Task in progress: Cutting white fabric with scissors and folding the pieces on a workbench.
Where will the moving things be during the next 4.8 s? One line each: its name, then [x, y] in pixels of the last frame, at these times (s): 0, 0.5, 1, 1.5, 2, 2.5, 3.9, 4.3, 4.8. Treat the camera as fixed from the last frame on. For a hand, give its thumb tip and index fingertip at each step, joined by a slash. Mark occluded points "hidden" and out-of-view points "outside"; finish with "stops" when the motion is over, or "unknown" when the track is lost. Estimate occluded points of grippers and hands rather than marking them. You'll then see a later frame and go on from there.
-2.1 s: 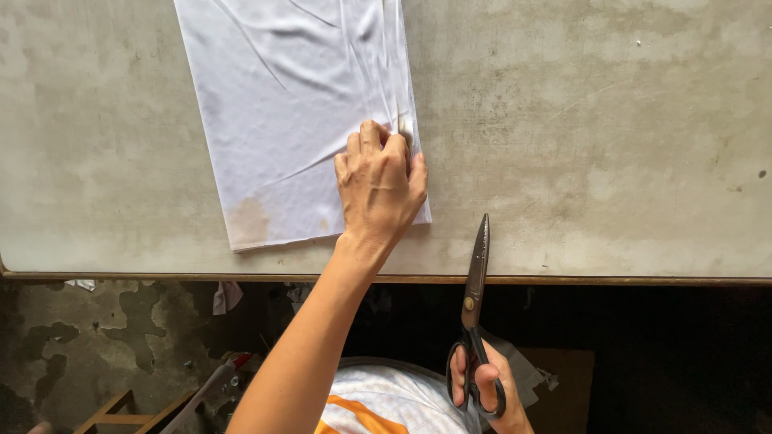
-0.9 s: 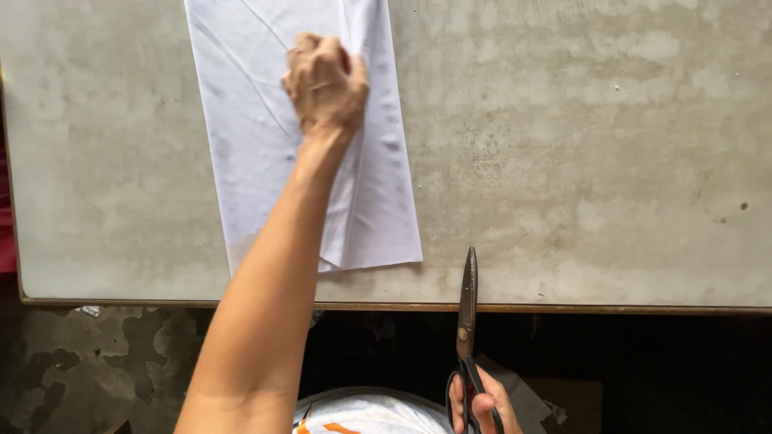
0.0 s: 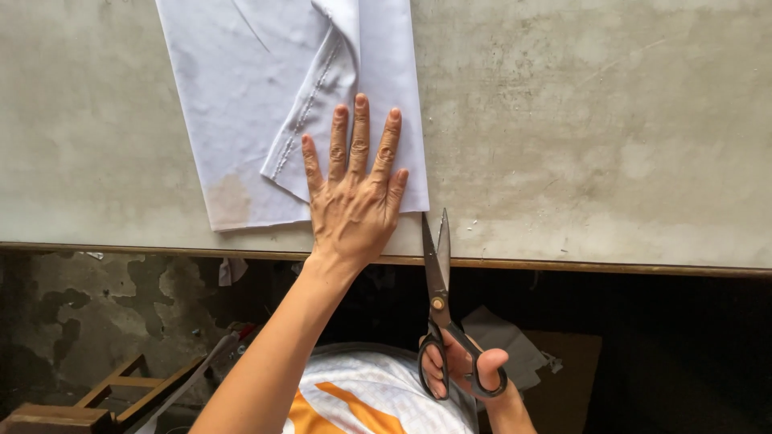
black-handled tailor scissors: [438, 304] [430, 299] [423, 291] [424, 291] [426, 297] [427, 304] [429, 289] [423, 284] [428, 277]
white fabric piece with stitched hem: [302, 84] [302, 87] [303, 89] [303, 91] [302, 100] [304, 108] [311, 126] stops
left hand: [406, 168]/[395, 114] [404, 167]/[394, 113] [396, 186]/[393, 135] [399, 195]/[395, 143] [402, 209]/[401, 157] [402, 223]/[403, 173] [406, 249]/[408, 200] [406, 249]/[402, 198] [407, 251]/[402, 199]
right hand: [505, 357]/[439, 364] [491, 353]/[431, 357] [487, 348]/[424, 353] [487, 348]/[423, 353] [491, 353]/[426, 357] [487, 357]/[432, 366] [488, 348]/[436, 356] [492, 342]/[430, 349] [493, 332]/[431, 342]

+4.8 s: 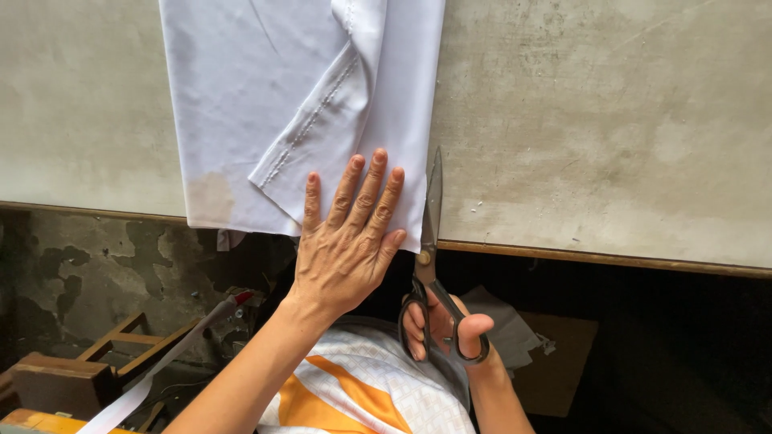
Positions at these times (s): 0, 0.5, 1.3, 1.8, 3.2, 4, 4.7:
black-handled tailor scissors: [425, 259] [425, 258] [427, 260] [432, 256] [444, 245] [451, 234] [461, 237]
white fabric piece with stitched hem: [302, 87] [302, 94] [304, 124] [313, 126] [323, 132] [322, 140] [317, 164]
left hand: [404, 230]/[400, 173] [399, 228]/[398, 171] [406, 172]/[414, 109] [404, 201]/[414, 143] [419, 174]/[428, 117] [427, 173]/[438, 111] [417, 213]/[432, 163]
right hand: [490, 324]/[423, 326] [469, 325]/[429, 329] [483, 329]/[425, 327] [489, 327]/[427, 325] [485, 315]/[441, 318] [516, 307]/[440, 304] [513, 306]/[456, 308]

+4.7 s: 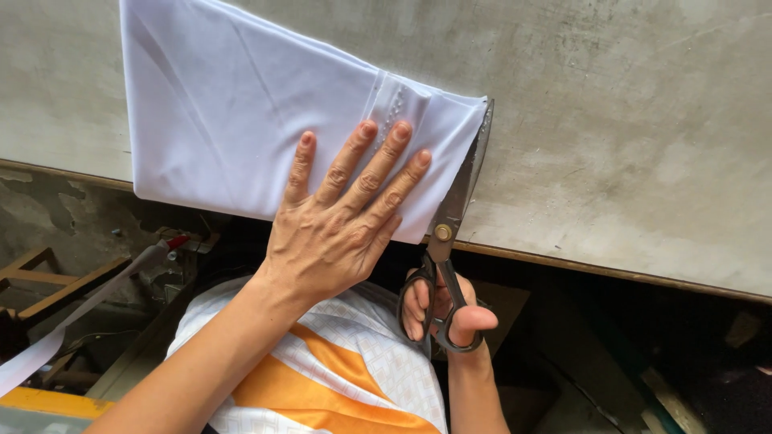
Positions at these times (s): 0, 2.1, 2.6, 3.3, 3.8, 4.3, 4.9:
black-handled tailor scissors: [443, 233] hidden hidden [464, 278] [400, 283] [402, 265] [523, 296]
white fabric piece with stitched hem: [283, 130] outside stops

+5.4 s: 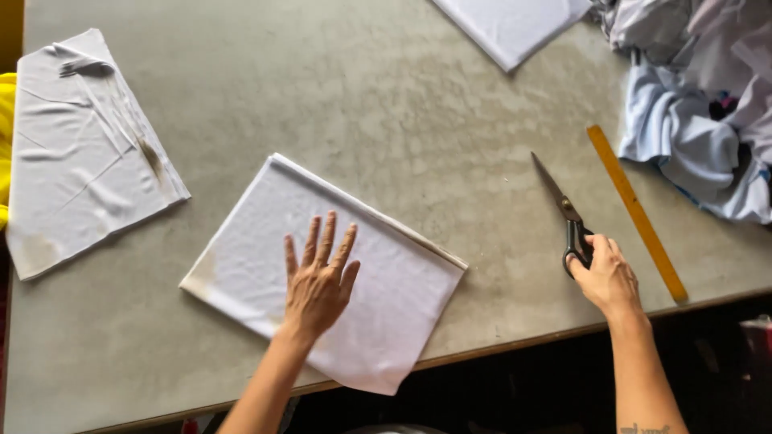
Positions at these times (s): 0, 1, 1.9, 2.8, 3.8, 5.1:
folded white fabric with brown stains: [328, 271] [337, 242] [341, 225] [339, 219] [335, 231] outside
left hand: [360, 268]/[357, 230] [255, 177]/[254, 179] [255, 172]/[256, 174] [246, 188]/[254, 189] [246, 259]/[257, 264] outside/[92, 3]
right hand: [567, 258]/[587, 243] [447, 196]/[446, 192] [460, 205]/[459, 196] [462, 197]/[467, 199] [456, 196]/[441, 189] outside

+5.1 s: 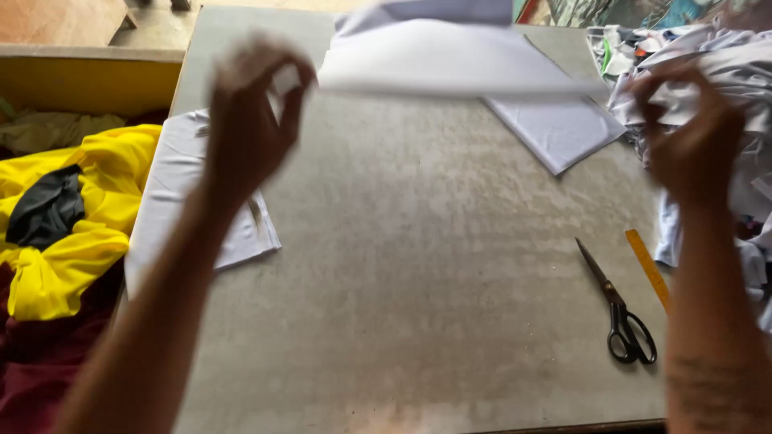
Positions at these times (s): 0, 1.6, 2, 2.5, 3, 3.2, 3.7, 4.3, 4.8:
black-handled tailor scissors: [610, 291] [610, 291] [610, 291] [610, 291] [610, 291] [610, 291] [610, 291] [609, 286] [581, 425]
folded white fabric with brown stains: [440, 54] [412, 351] [409, 256] [408, 251] [402, 241] [394, 226] [368, 272] [383, 269] [391, 270]
right hand: [644, 84]/[659, 88] [628, 382]/[614, 373] [516, 236]/[516, 229] [520, 238]/[523, 225] [497, 244]/[485, 232] [471, 286]/[463, 255] [431, 373]/[420, 343] [619, 338]/[633, 320] outside

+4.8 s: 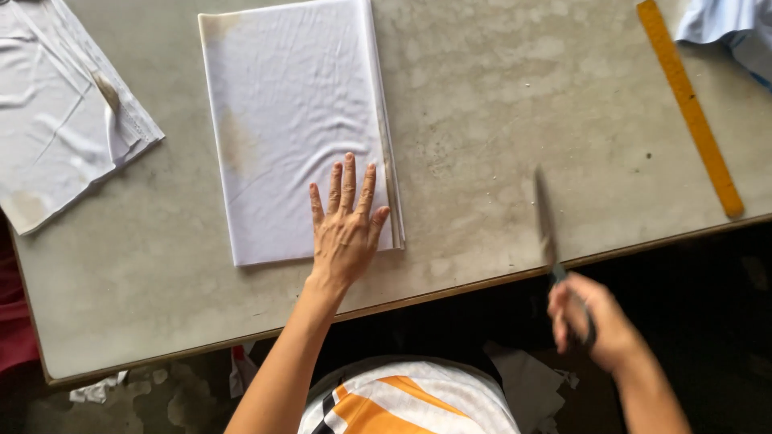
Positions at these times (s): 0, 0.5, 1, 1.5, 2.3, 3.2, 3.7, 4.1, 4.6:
black-handled tailor scissors: [555, 263] [420, 336] [415, 323] [410, 315] [414, 313] [419, 321] [419, 315] [420, 311] [423, 303]
folded white fabric with brown stains: [302, 133] [305, 143] [307, 159] [306, 169] [312, 198] [323, 219] [320, 224] [324, 231] [327, 233]
left hand: [384, 205]/[369, 162] [388, 224]/[375, 184] [389, 236]/[375, 196] [389, 245]/[382, 207] [393, 277]/[389, 238] [400, 297]/[391, 259] [389, 271]/[386, 232] [391, 291]/[389, 251] [392, 253]/[386, 212]
right hand: [569, 286]/[554, 306] [471, 366]/[414, 359] [465, 360]/[405, 352] [452, 359]/[419, 376] [465, 356]/[424, 375] [465, 362]/[432, 379] [466, 359]/[433, 376] [471, 356]/[423, 358] [478, 351]/[426, 361]

